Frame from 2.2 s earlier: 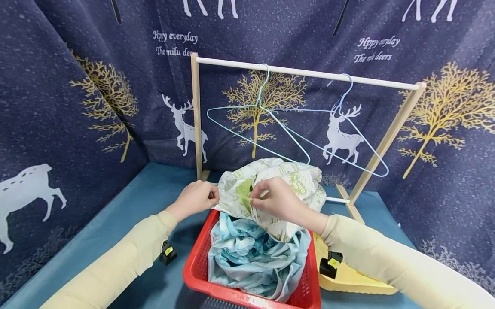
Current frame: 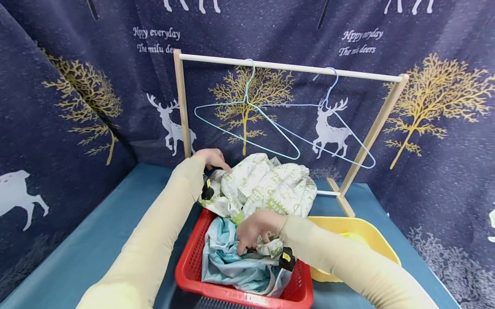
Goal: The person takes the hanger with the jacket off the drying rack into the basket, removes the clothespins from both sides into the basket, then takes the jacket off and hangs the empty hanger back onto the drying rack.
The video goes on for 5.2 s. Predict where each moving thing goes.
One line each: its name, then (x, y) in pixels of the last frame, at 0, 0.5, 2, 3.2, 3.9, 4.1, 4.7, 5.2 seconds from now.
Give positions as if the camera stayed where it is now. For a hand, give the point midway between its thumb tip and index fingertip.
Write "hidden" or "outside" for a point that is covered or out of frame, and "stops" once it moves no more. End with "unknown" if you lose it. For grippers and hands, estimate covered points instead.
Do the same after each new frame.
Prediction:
white jacket with green print: (261, 191) (262, 190) (261, 192) (263, 197) (261, 197) (261, 198) (262, 206) (262, 206)
left hand: (227, 167) (226, 172) (239, 171) (230, 209) (227, 240) (228, 240) (229, 245) (223, 241)
right hand: (244, 252) (245, 252) (245, 252) (246, 260) (246, 260) (255, 250) (296, 176) (305, 183)

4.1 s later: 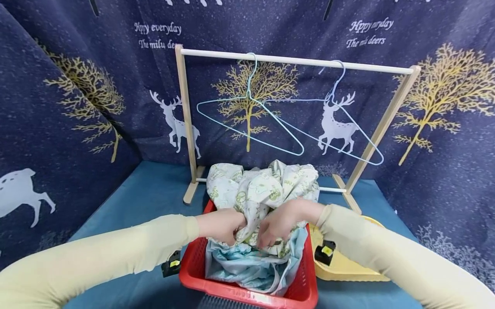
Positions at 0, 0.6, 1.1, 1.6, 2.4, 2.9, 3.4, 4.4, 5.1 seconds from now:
white jacket with green print: (265, 196) (265, 204) (265, 204) (265, 205) (265, 205) (266, 204) (265, 199) (258, 203) (253, 203)
left hand: (231, 238) (233, 243) (226, 239) (227, 240) (228, 242) (227, 246) (228, 245) (227, 246) (230, 255)
right hand: (258, 248) (300, 173) (310, 181) (314, 181) (307, 189) (306, 173) (299, 163) (270, 193) (261, 229)

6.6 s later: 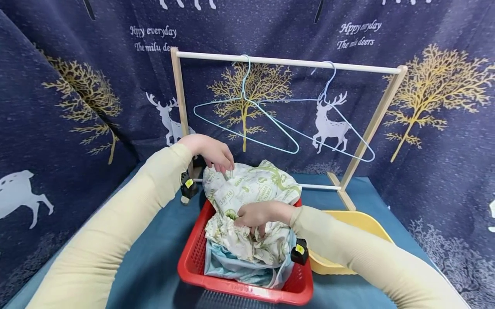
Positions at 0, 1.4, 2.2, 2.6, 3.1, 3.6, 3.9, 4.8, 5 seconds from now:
white jacket with green print: (251, 202) (253, 201) (251, 201) (250, 202) (253, 204) (255, 208) (256, 211) stops
left hand: (232, 169) (215, 174) (224, 157) (231, 168) (239, 192) (238, 210) (238, 212) (239, 221) (240, 222)
right hand: (235, 225) (241, 234) (241, 234) (242, 236) (245, 236) (246, 237) (250, 244) (268, 165) (276, 163)

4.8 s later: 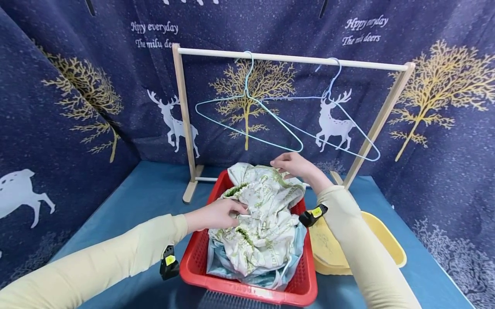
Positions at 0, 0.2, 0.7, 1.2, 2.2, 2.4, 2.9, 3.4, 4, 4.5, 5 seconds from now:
white jacket with green print: (261, 215) (261, 214) (259, 214) (259, 215) (258, 216) (258, 216) (250, 215) (251, 215) (246, 219) (245, 215) (238, 207)
left hand: (242, 221) (242, 221) (243, 222) (243, 223) (243, 224) (242, 225) (239, 225) (229, 233) (235, 180) (233, 161) (227, 157)
right hand: (271, 164) (279, 162) (281, 174) (286, 177) (264, 182) (260, 189) (250, 210) (244, 216) (236, 217) (235, 214) (227, 206)

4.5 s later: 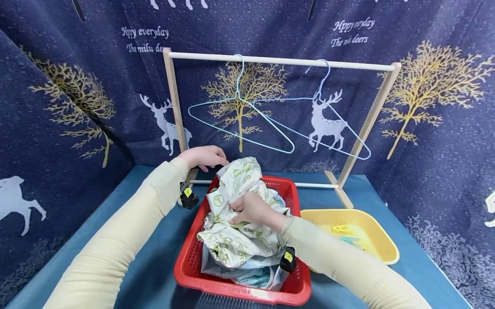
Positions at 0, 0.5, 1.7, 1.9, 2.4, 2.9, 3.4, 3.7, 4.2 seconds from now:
white jacket with green print: (239, 216) (232, 208) (233, 214) (233, 214) (235, 219) (235, 219) (236, 221) stops
left hand: (226, 163) (220, 159) (226, 168) (225, 173) (220, 199) (217, 207) (227, 194) (225, 207) (226, 211)
right hand: (229, 215) (222, 208) (227, 223) (227, 222) (230, 218) (233, 218) (233, 219) (235, 218) (233, 183)

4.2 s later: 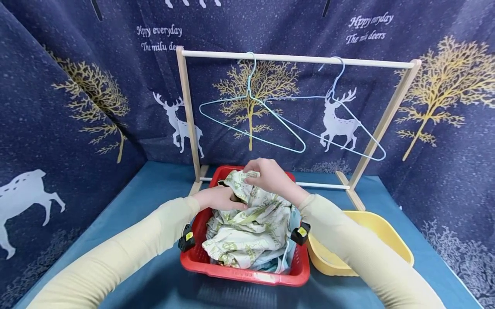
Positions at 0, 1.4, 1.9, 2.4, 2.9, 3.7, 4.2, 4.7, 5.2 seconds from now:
left hand: (235, 209) (238, 189) (242, 194) (248, 194) (248, 191) (247, 190) (243, 184) (238, 178) (240, 196)
right hand: (243, 181) (251, 200) (249, 202) (249, 197) (250, 199) (250, 197) (249, 186) (263, 186) (267, 199)

